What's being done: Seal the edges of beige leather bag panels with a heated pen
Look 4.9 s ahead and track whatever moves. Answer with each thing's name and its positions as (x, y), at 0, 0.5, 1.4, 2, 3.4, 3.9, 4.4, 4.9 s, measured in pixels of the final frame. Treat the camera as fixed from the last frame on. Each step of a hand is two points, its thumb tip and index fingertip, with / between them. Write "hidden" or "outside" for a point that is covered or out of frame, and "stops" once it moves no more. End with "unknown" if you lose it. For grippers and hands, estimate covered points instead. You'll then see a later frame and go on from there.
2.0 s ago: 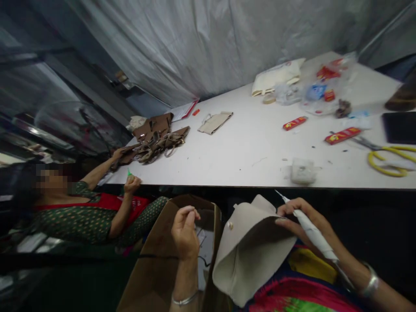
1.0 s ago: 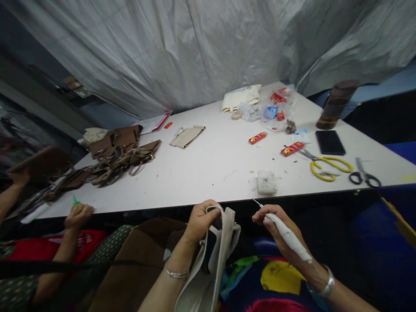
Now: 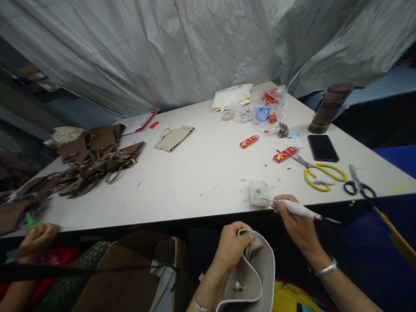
white heated pen: (298, 209) (294, 209) (295, 224) (287, 216) (289, 221) (281, 224) (287, 266) (302, 262)
beige leather bag: (250, 276) (251, 281) (256, 297) (258, 288) (245, 294) (246, 295) (245, 297) (247, 303)
left hand: (254, 238)/(252, 236) (257, 240)/(257, 238) (264, 249)/(262, 247) (266, 250)/(262, 248) (252, 243)/(249, 240) (253, 243)/(250, 240) (250, 243)/(246, 239) (252, 246)/(249, 244)
right hand: (276, 201)/(275, 201) (272, 201)/(272, 201) (272, 224)/(273, 236) (270, 218)/(274, 232) (266, 221)/(266, 230) (260, 225)/(261, 232) (262, 253)/(262, 256) (275, 238)/(270, 234)

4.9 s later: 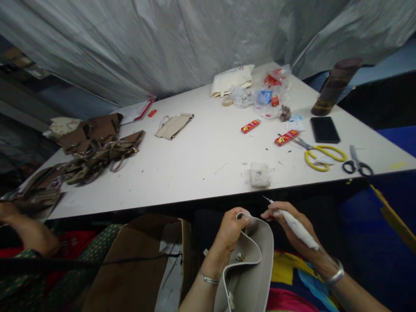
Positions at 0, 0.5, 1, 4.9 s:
left hand: (252, 220)/(249, 219) (255, 224)/(254, 223) (261, 227)/(261, 225) (175, 135)/(169, 133)
right hand: (274, 211)/(269, 208) (271, 212)/(269, 213) (275, 215)/(273, 216) unknown

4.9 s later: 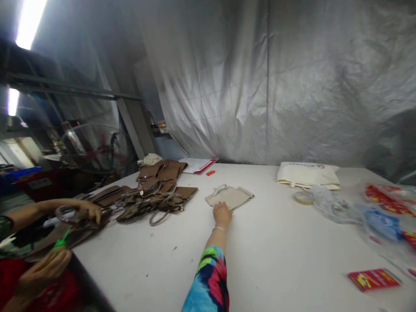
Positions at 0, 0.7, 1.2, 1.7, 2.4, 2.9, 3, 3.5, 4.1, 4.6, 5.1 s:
left hand: (230, 212)/(225, 205) (214, 199)/(213, 203) (167, 301)/outside unknown

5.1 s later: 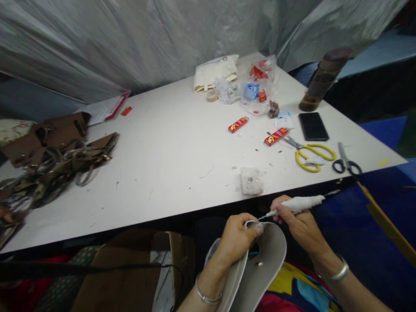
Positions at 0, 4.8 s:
left hand: (261, 231)/(260, 230) (337, 163)/(342, 200)

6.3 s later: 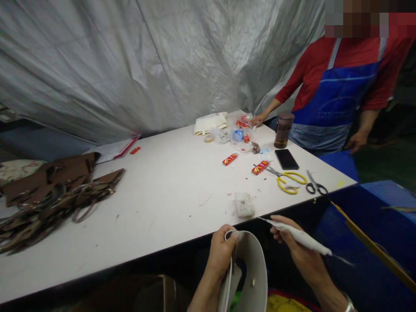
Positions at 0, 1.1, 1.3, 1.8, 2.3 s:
white heated pen: (304, 237) (269, 211) (276, 214) (272, 226) (265, 222)
beige open-ended leather bag panel: (247, 273) (239, 275) (238, 278) (240, 283) (242, 285)
right hand: (278, 227)/(273, 219) (252, 208)/(255, 209) (256, 209)/(258, 209) (251, 226)/(251, 232) (247, 225)/(249, 232)

